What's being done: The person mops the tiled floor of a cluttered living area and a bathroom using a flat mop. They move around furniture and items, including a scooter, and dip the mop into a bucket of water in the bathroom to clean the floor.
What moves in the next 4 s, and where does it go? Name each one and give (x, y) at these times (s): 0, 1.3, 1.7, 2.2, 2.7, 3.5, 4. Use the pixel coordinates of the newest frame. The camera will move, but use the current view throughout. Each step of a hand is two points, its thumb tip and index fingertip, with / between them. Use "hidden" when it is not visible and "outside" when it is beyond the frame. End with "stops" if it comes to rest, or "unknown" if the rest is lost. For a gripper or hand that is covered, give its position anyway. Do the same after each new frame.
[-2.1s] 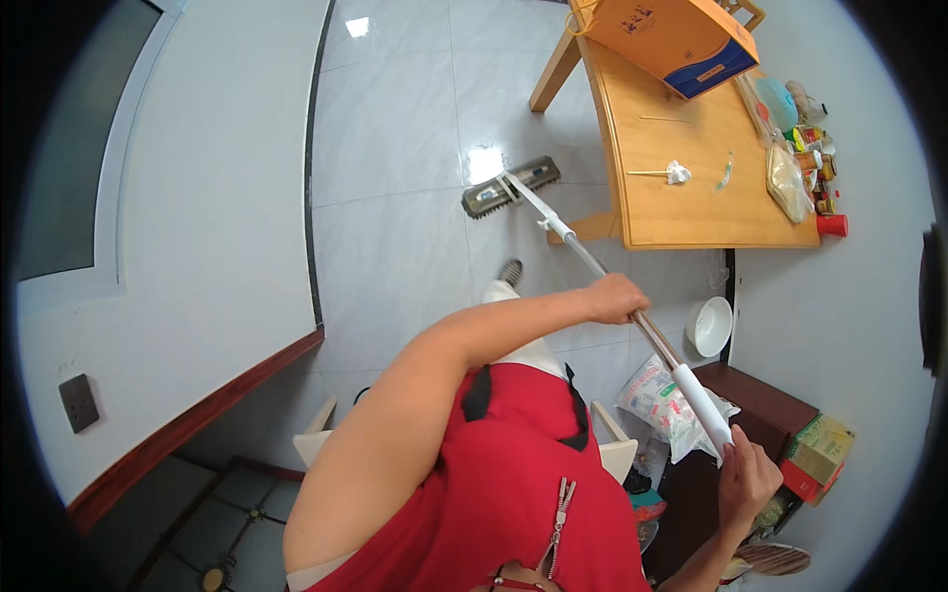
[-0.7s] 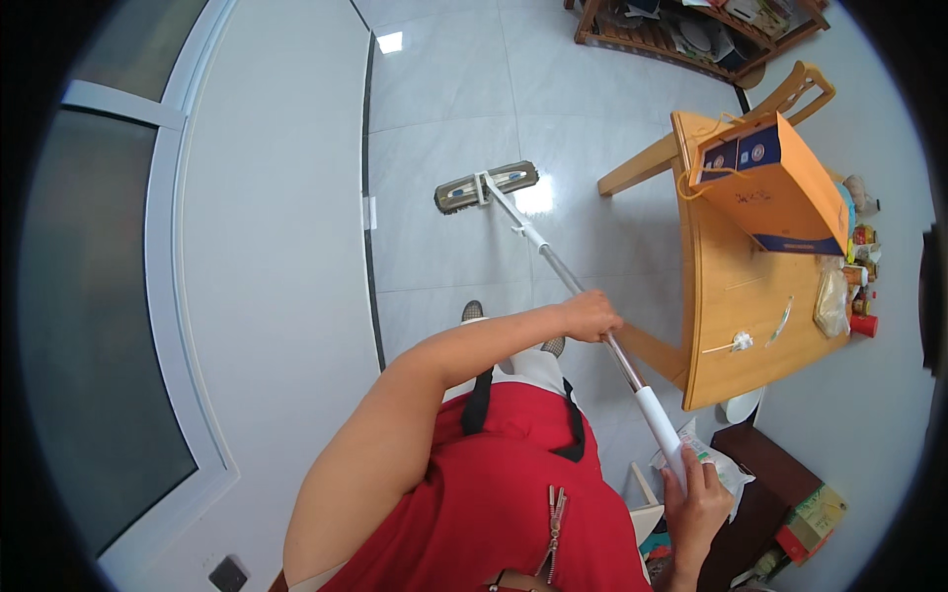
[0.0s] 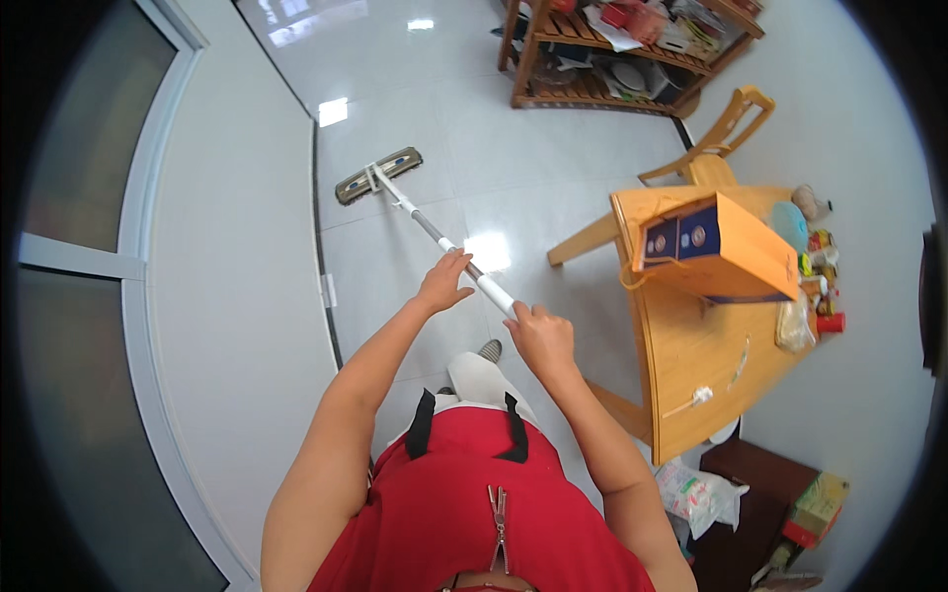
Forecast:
flat mop with white and steel handle: (434, 232) (358, 155) (351, 160) (355, 107) (330, 53) (320, 34) (315, 7)
left hand: (469, 292)/(470, 261) (391, 209)/(404, 206) (385, 215)/(395, 203) (416, 152)/(432, 144) (363, 89)/(372, 85) (350, 61)/(353, 61) (338, 29)/(342, 28)
right hand: (509, 328)/(522, 317) (390, 239)/(392, 221) (374, 242)/(375, 227) (427, 99)/(426, 85) (354, 59)/(353, 52) (337, 19)/(341, 30) outside

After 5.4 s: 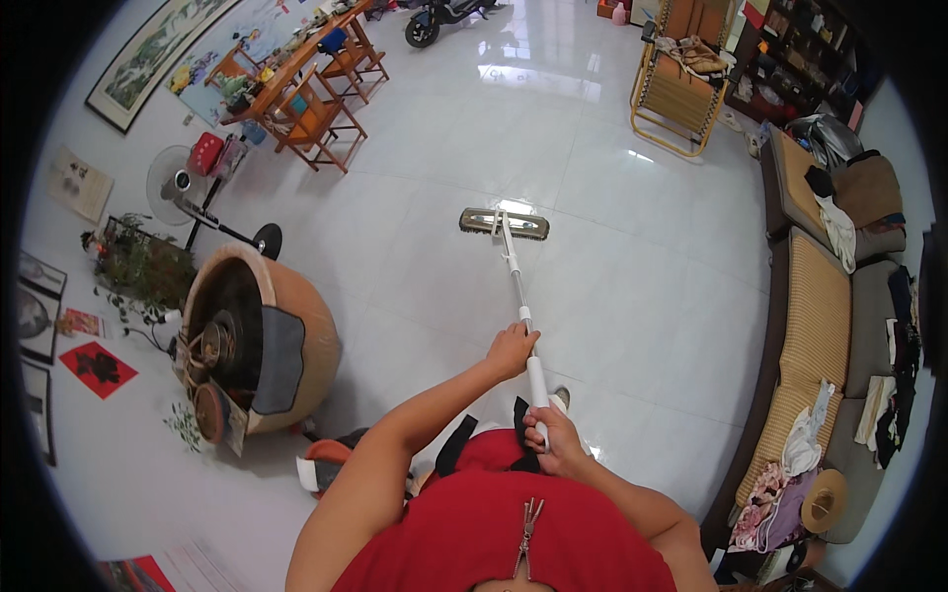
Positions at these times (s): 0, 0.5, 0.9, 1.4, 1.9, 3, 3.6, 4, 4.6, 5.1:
flat mop with white and steel handle: (518, 286) (478, 175) (467, 120) (470, 60) (462, 31) (476, 21) (458, 24) (436, 23) (458, 18) (467, 8)
left hand: (527, 352)/(535, 336) (495, 236)/(501, 223) (485, 173)/(491, 160) (483, 100)/(490, 90) (470, 61)/(476, 52) (487, 46)/(495, 43) (475, 32)/(479, 34) (450, 43)/(452, 45) (463, 38)/(465, 38) (471, 34)/(476, 33)
right hand: (532, 409)/(535, 406) (480, 245)/(486, 247) (471, 159)/(475, 164) (476, 75)/(477, 80) (459, 40)/(462, 45) (476, 10)/(487, 14) outside outside/(460, 6) outside outside/(459, 3)

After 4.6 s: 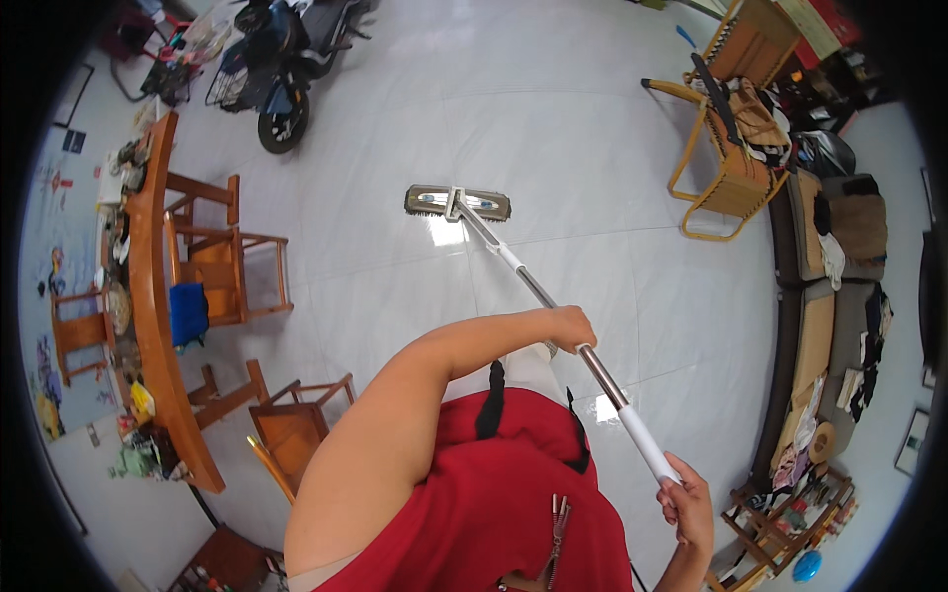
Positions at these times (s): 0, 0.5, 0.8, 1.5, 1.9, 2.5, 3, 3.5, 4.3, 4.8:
flat mop with white and steel handle: (535, 287) (502, 192) (489, 140) (536, 61) (572, 18) outside outside outside outside outside
left hand: (573, 351)/(579, 348) (527, 257)/(533, 247) (513, 216)/(519, 201) (568, 134)/(569, 132) (588, 70)/(591, 66) (609, 22)/(617, 17) outside outside outside outside
right hand: (664, 484)/(665, 459) (610, 361)/(606, 340) (592, 287)/(584, 265) (653, 112)/(640, 116) (602, 36)/(602, 46) outside/(622, 8) outside outside outside outside

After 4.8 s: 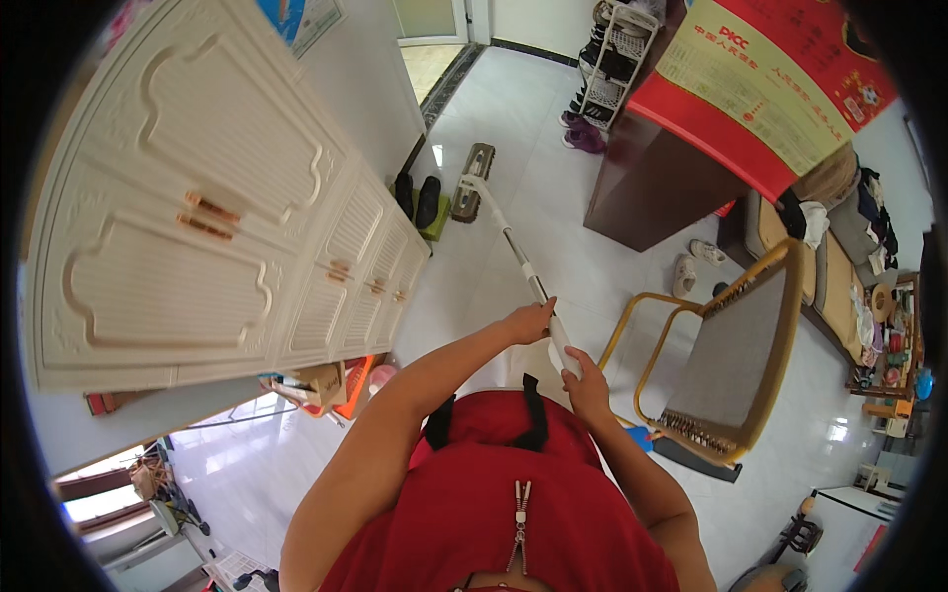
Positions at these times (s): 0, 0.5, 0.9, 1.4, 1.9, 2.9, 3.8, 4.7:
flat mop with white and steel handle: (517, 250) (501, 134) (478, 94) (490, 81) (525, 82) (495, 8) (478, 16) (538, 7)
left hand: (547, 335)/(553, 298) (524, 198)/(529, 182) (495, 135)/(496, 132) (517, 134)/(519, 127) (557, 136)/(558, 139) (513, 41)/(519, 39) (524, 43)/(521, 40) (585, 32)/(584, 33)
right hand: (564, 373)/(569, 349) (546, 209)/(546, 198) (518, 130)/(526, 135) (563, 92)/(563, 97) (646, 65)/(642, 74) (526, 7)/(529, 1) outside outside

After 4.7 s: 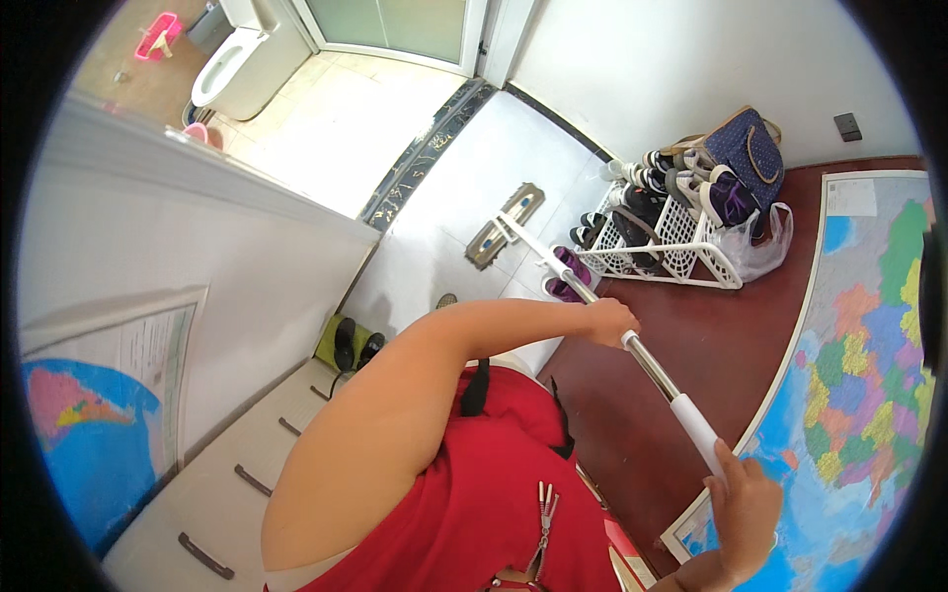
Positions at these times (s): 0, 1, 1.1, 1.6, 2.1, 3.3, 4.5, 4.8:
flat mop with white and steel handle: (582, 290) (614, 140) (608, 126) (514, 62) (397, 26) (406, 8) (215, 81) (200, 86)
left hand: (623, 348)/(624, 339) (647, 204)/(643, 199) (645, 191)/(643, 186) (578, 111)/(576, 106) (454, 56)/(451, 53) (493, 20)/(486, 21) (270, 72)/(261, 68) (256, 73)/(246, 69)
right hand: (713, 489)/(725, 450) (787, 253)/(781, 212) (793, 237)/(786, 198) (723, 99)/(704, 71) (538, 2)/outside outside (278, 35)/(267, 34) (258, 36)/(249, 37)

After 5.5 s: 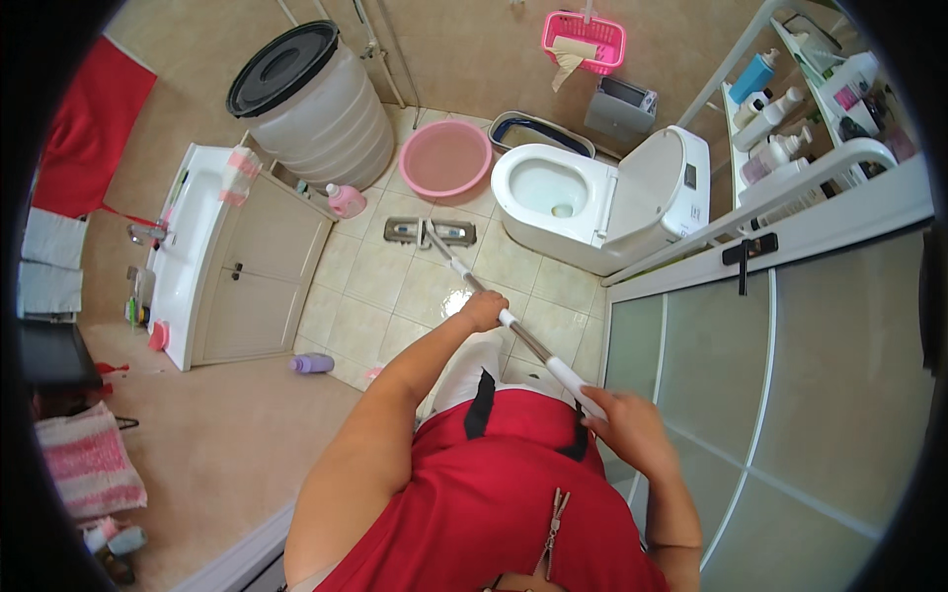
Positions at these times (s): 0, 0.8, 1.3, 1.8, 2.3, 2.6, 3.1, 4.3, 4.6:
flat mop with white and steel handle: (474, 284) (509, 178) (562, 115) (575, 119) (554, 96) (560, 89) (573, 105) (546, 197) (532, 194)
left hand: (502, 322)/(502, 311) (565, 245)/(554, 234) (598, 183)/(599, 178) (579, 156)/(583, 155) (563, 140)/(569, 137) (572, 133)/(576, 131) (581, 146)/(584, 145) (572, 261)/(573, 256) (573, 254)/(575, 250)
right hand: (590, 426)/(590, 392) (812, 359)/(806, 369) (741, 233)/(743, 237) (620, 111)/(627, 107) (561, 80)/(562, 69) (586, 64)/(589, 52) (621, 89)/(619, 72) (701, 445)/(699, 436) (754, 402)/(748, 393)

